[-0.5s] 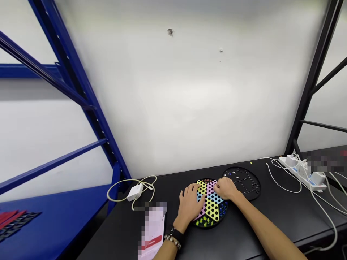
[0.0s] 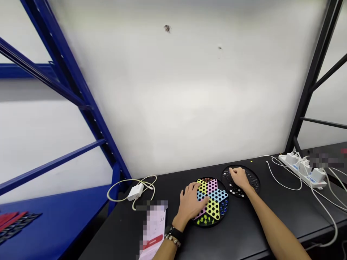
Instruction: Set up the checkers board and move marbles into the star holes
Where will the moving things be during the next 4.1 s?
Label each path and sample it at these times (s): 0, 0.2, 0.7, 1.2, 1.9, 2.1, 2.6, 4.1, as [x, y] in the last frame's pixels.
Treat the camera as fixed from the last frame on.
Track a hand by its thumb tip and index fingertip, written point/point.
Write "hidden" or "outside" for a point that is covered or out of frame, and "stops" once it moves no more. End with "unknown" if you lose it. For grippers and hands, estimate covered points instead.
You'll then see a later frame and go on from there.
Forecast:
round Chinese checkers board with colorful star: [209, 201] [209, 201] [206, 196] [204, 193] [199, 189] stops
left hand: [206, 197]/[201, 185] [209, 203]/[201, 184] [204, 194]/[197, 182] [212, 206]/[203, 184] [207, 194]/[198, 183] stops
right hand: [229, 168]/[235, 177] [230, 169]/[233, 178] [228, 165]/[225, 173] [225, 168]/[223, 175] [212, 186]/[214, 185] [213, 186]/[214, 186] [213, 186]/[213, 186] [212, 187]/[213, 192]

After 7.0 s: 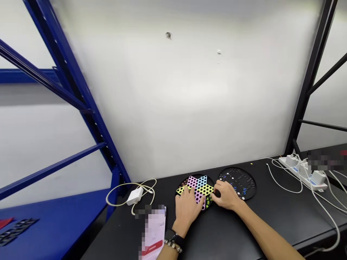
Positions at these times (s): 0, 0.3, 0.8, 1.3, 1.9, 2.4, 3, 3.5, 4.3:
left hand: [201, 195]/[194, 189] [201, 195]/[196, 188] [210, 199]/[210, 197] [210, 198]/[210, 198] [210, 198]/[210, 199] [210, 199]/[210, 198] [210, 198]/[210, 198] [208, 197]/[210, 199] [220, 203]/[220, 202]
right hand: [213, 193]/[215, 194] [211, 194]/[213, 189] [210, 190]/[214, 188] [212, 188]/[213, 189] [212, 189]/[213, 190] [213, 189]/[216, 194] [212, 187]/[216, 193] [214, 181]/[217, 190] [225, 176]/[226, 180]

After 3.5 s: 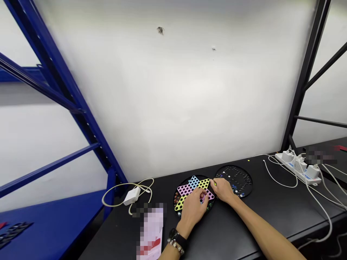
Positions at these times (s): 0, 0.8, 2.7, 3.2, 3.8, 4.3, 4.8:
left hand: [205, 195]/[207, 196] [217, 200]/[217, 199] unknown
right hand: [211, 179]/[214, 188] [222, 174]/[223, 178] [232, 171]/[233, 178] [231, 169]/[233, 175] [221, 177]/[222, 181] [220, 178]/[222, 181] [220, 179]/[221, 183]

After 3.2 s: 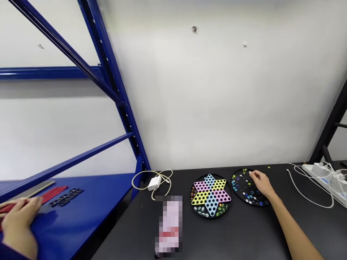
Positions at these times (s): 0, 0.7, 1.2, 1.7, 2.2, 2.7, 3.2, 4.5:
round Chinese checkers board with colorful star: [211, 195] [211, 195] [212, 195] [214, 197] [214, 197] [216, 197] [215, 195] [216, 187]
right hand: [251, 172]/[252, 180] [239, 179]/[240, 183] [238, 180]/[239, 184] [238, 182]/[239, 186] [239, 181]/[240, 185] [235, 168]/[230, 179] [245, 174]/[250, 182] [224, 196]/[229, 200]

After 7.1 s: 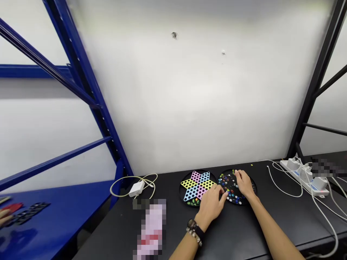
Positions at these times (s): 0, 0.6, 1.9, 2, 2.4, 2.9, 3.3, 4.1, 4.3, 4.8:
left hand: [226, 193]/[224, 194] [187, 198]/[183, 196] [189, 191]/[188, 191] [188, 187]/[187, 189] [220, 184]/[217, 190] [216, 193]/[222, 189] [185, 191]/[185, 187] [185, 204]/[188, 203] [186, 213]/[187, 211] [188, 216]/[188, 211]
right hand: [236, 171]/[235, 177] [207, 203]/[211, 202] [203, 208]/[208, 211] [203, 204]/[209, 209] [218, 176]/[213, 190] [215, 179]/[215, 189] [216, 179]/[215, 187] stops

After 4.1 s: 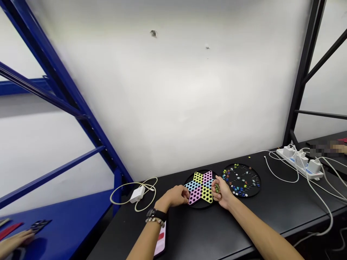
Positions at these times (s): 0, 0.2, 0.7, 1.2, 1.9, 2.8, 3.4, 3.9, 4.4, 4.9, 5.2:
left hand: [186, 202]/[189, 200] [187, 211]/[188, 208] [189, 213]/[189, 209] [191, 211]/[191, 206] [209, 190]/[210, 188] [210, 214]/[211, 192] [221, 241]/[215, 208] unknown
right hand: [215, 175]/[214, 184] [216, 175]/[215, 184] [215, 176]/[214, 185] [214, 176]/[213, 186] [211, 178]/[208, 188] [220, 184]/[220, 181] [216, 226]/[206, 205] [216, 227]/[206, 205] [216, 227]/[206, 205] [215, 228]/[206, 205] [213, 231]/[207, 212]

